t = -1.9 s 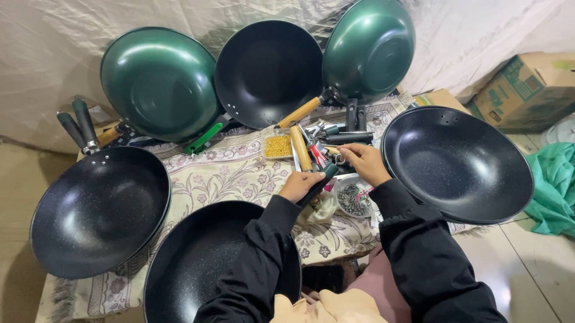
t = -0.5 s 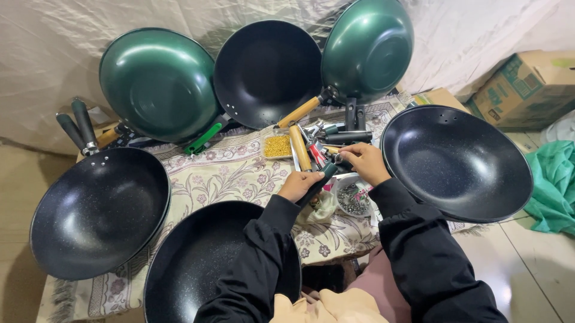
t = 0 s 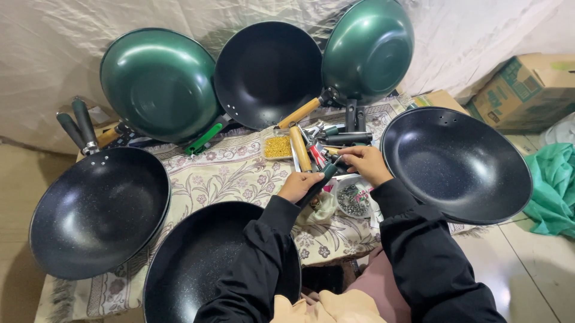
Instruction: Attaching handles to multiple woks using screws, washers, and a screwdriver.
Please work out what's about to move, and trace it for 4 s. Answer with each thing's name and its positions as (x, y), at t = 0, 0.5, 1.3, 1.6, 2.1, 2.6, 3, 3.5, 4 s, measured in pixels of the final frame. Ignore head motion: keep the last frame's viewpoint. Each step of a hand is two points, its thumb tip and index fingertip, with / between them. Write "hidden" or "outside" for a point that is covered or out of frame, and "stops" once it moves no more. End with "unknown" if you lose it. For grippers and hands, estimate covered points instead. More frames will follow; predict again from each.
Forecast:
right hand: (345, 158)/(341, 152) (346, 156)/(341, 149) (340, 156)/(338, 150) (340, 158)/(338, 151) (333, 165)/(331, 154) (333, 165)/(331, 152) (343, 166)/(338, 152) (343, 160)/(341, 153) (344, 159)/(342, 152)

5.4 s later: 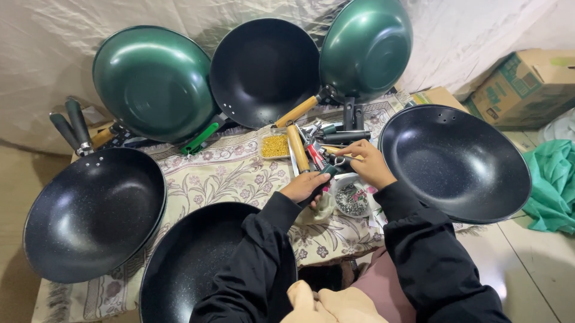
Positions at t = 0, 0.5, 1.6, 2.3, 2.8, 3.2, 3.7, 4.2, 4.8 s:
black speckled wok: (218, 274) (219, 273) (218, 273) (218, 275) (220, 275) (216, 269) (210, 264) stops
left hand: (328, 175)/(326, 186) (328, 175)/(327, 186) (330, 175)/(326, 186) (328, 176)/(326, 187) (328, 175)/(324, 185) (325, 173)/(323, 182) (310, 197)/(302, 184) (314, 191)/(305, 182) (299, 192)/(295, 191)
right hand: (356, 164)/(338, 152) (356, 164)/(340, 162) (349, 164)/(342, 158) (340, 160)/(338, 155) (342, 158)/(335, 149) (337, 160)/(337, 142) (334, 168)/(331, 147) (332, 159)/(326, 160) (336, 159)/(334, 147)

